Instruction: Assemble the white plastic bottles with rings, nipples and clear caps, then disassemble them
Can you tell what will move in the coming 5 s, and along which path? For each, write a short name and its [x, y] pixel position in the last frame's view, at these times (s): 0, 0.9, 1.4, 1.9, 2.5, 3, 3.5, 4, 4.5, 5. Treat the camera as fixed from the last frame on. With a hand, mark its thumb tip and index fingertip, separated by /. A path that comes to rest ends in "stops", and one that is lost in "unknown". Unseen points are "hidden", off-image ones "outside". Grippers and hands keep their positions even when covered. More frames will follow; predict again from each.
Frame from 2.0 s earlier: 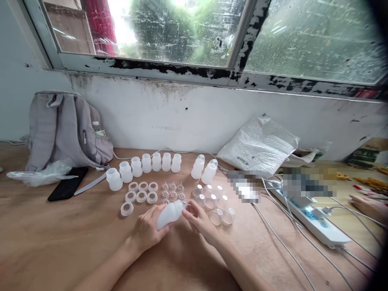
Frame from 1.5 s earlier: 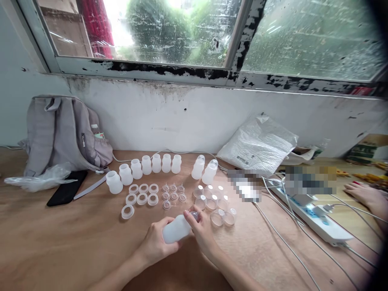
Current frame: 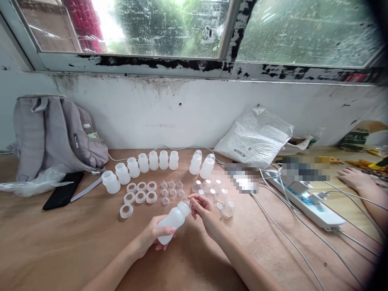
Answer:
white plastic bottle: [170, 225] [167, 208] [171, 210] [181, 169] [182, 163] stops
white screw ring: [184, 209] [183, 213] [182, 214] [182, 214] [182, 214] [182, 214] [180, 215] [168, 224] [165, 223] [151, 222]
clear bottle nipple: [189, 205] [184, 210] [182, 212] [182, 212] [182, 212] [182, 212] [180, 212] [175, 216] [170, 220] [176, 210]
left hand: [175, 228]/[178, 226] [170, 215]/[170, 206] [176, 225]/[171, 208] [164, 210]/[162, 201] [166, 214]/[166, 205] [168, 215]/[167, 207] [165, 213]/[167, 208] [173, 230]/[174, 213] [167, 226]/[171, 217] [154, 226]/[155, 214]
right hand: [192, 198]/[190, 200] [183, 207]/[184, 209] [182, 202]/[181, 196] [188, 167]/[188, 167] [186, 160]/[185, 159] [185, 158]/[184, 156] [175, 212]/[179, 206] [170, 215]/[172, 219] [171, 218]/[171, 221] [178, 211]/[178, 206]

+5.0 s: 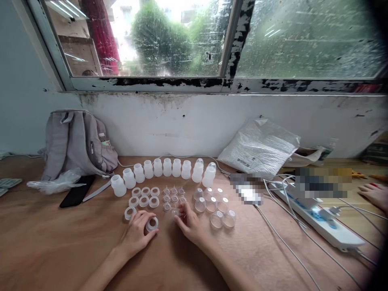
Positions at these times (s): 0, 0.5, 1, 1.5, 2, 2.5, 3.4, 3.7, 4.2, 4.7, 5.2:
white screw ring: [152, 224] [140, 215] [143, 211] stops
clear bottle nipple: [176, 214] [175, 207] stops
white plastic bottle: [198, 172] [198, 172] [198, 172] [198, 172] [195, 174] [172, 217] [172, 229] [171, 226] [176, 226] [177, 229] [173, 239]
clear bottle cap: [199, 162] [199, 162] [199, 162] [199, 162] [196, 180] [191, 204] [208, 193] [210, 205] [203, 217] stops
white screw ring: [199, 166] [199, 166] [199, 166] [199, 166] [193, 183] [185, 207] [183, 214] [181, 211] [184, 211] [188, 218] [185, 219]
left hand: [155, 228]/[156, 217] [147, 216]/[144, 199] [151, 214]/[148, 195] [152, 214]/[150, 195] [158, 217]/[158, 201] [175, 225]/[171, 205] [169, 222]/[181, 233] [169, 218]/[180, 227] [180, 228]/[181, 217] [184, 239]/[184, 225] [171, 233]/[185, 246]
right hand: [178, 216]/[178, 210] [178, 209]/[177, 206] [179, 208]/[177, 205] [193, 183]/[189, 177] [198, 171]/[196, 165] [187, 201]/[188, 200] [214, 188]/[209, 188] [205, 206]/[203, 200] [194, 211]/[192, 203] [179, 212]/[188, 219] [183, 219]/[181, 209]

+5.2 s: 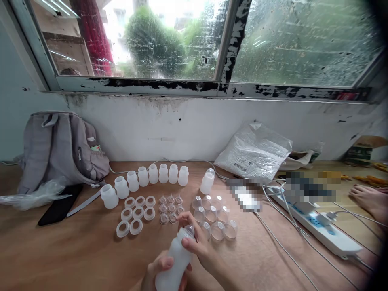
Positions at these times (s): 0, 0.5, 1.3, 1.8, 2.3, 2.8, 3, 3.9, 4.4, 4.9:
white plastic bottle: [173, 265] [167, 254] [164, 250] [165, 250] [168, 251] [170, 256] [164, 251] [183, 206] [194, 180] [193, 179]
white screw ring: [185, 236] [181, 230] [182, 230] [182, 228] [182, 228] [189, 223] [183, 222] [174, 251] [173, 250] [170, 246]
clear bottle nipple: [189, 230] [186, 224] [188, 224] [188, 223] [187, 222] [193, 217] [186, 219] [174, 246] [173, 246] [171, 242]
left hand: [170, 254]/[186, 268] [168, 247]/[179, 247] [163, 228]/[183, 248] [164, 229]/[184, 247] [168, 241]/[180, 245] [170, 246]/[179, 252] [161, 238]/[178, 244] [171, 239]/[163, 216] [176, 255]/[175, 241] [172, 251]/[173, 242]
right hand: [184, 240]/[180, 226] [188, 220]/[188, 222] [192, 223]/[189, 222] [192, 220]/[190, 219] [192, 217]/[188, 215] [196, 210]/[193, 209] [187, 220]/[187, 222] [196, 213]/[194, 213] [200, 182]/[194, 181] [198, 177]/[194, 177]

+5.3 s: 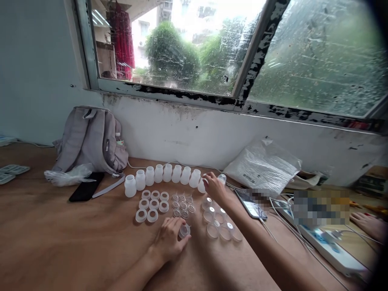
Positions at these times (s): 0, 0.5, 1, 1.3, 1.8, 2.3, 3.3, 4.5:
white screw ring: [184, 231] [178, 226] [181, 229] [181, 232] [173, 227] [171, 225] [167, 217] [166, 217]
clear bottle nipple: [184, 229] [181, 225] [185, 229] [185, 230] [189, 223] [191, 219] [193, 217] [195, 215]
left hand: [187, 235]/[186, 227] [182, 228]/[180, 221] [181, 233]/[187, 222] [182, 237]/[187, 224] [178, 236]/[178, 224] [175, 237]/[173, 219] [166, 220]/[167, 206] [168, 222]/[171, 210]
right hand: [204, 182]/[202, 182] [182, 229]/[182, 225] [187, 232]/[188, 233] [189, 234]/[188, 233] [195, 229]/[189, 223] [195, 221]/[194, 218] [198, 220]/[195, 214] [196, 217]/[194, 207]

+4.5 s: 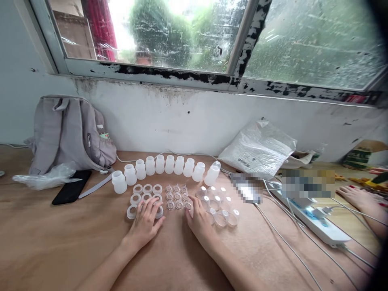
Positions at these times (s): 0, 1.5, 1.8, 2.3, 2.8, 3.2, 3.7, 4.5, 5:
white plastic bottle: [212, 175] [168, 225] [169, 227] [170, 230] [169, 232] [166, 224] [168, 223] [172, 243] [163, 226]
clear bottle cap: [216, 165] [191, 214] [196, 215] [197, 214] [208, 204] [204, 207] [200, 216] stops
white screw ring: [215, 168] [183, 217] [185, 220] [187, 218] [186, 222] [180, 211] [182, 213] [190, 230] [179, 212]
clear bottle nipple: hidden hidden hidden [193, 215] [193, 218] [185, 207] [187, 210] [196, 226] [184, 207]
left hand: [161, 216]/[164, 204] [170, 233]/[170, 214] [172, 236]/[173, 224] [171, 229]/[176, 228] [169, 228]/[175, 230] [165, 221]/[171, 221] [170, 228]/[172, 221] [171, 232]/[178, 238] [160, 215]/[168, 224]
right hand: [190, 208]/[187, 198] [190, 214]/[187, 208] [195, 219]/[192, 210] [198, 216]/[195, 207] [210, 203]/[207, 197] [198, 207]/[199, 202] [191, 219]/[192, 214] [185, 223]/[190, 226] [197, 203]/[195, 207]

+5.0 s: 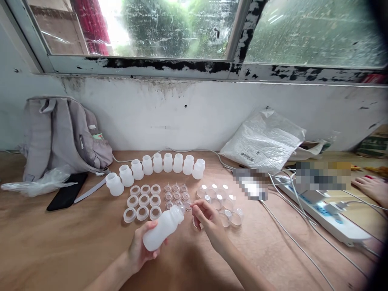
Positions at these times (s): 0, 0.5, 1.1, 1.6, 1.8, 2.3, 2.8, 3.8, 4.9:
white plastic bottle: [160, 231] [164, 234] [165, 228] [157, 214] [165, 220] [190, 194] [212, 175] stops
white screw ring: [177, 214] [181, 219] [188, 211] [183, 225] [183, 225] [183, 225] [183, 225] [183, 225] [166, 231]
clear bottle nipple: [183, 209] [187, 214] [192, 208] [184, 221] [183, 221] [183, 221] [183, 221] [183, 221] [169, 227]
left hand: [156, 220]/[165, 228] [162, 223]/[171, 230] [162, 220]/[167, 226] [151, 211]/[158, 204] [162, 224]/[162, 208] [163, 226]/[161, 207] [162, 229]/[167, 218] [161, 228]/[168, 224] [170, 239]/[172, 223]
right hand: [195, 207]/[193, 210] [193, 208]/[193, 212] [196, 209]/[195, 207] [186, 219]/[182, 219] [188, 217]/[186, 211] [206, 204]/[205, 202] [216, 170]/[214, 170] [183, 208]/[179, 211] [172, 227]/[172, 233]

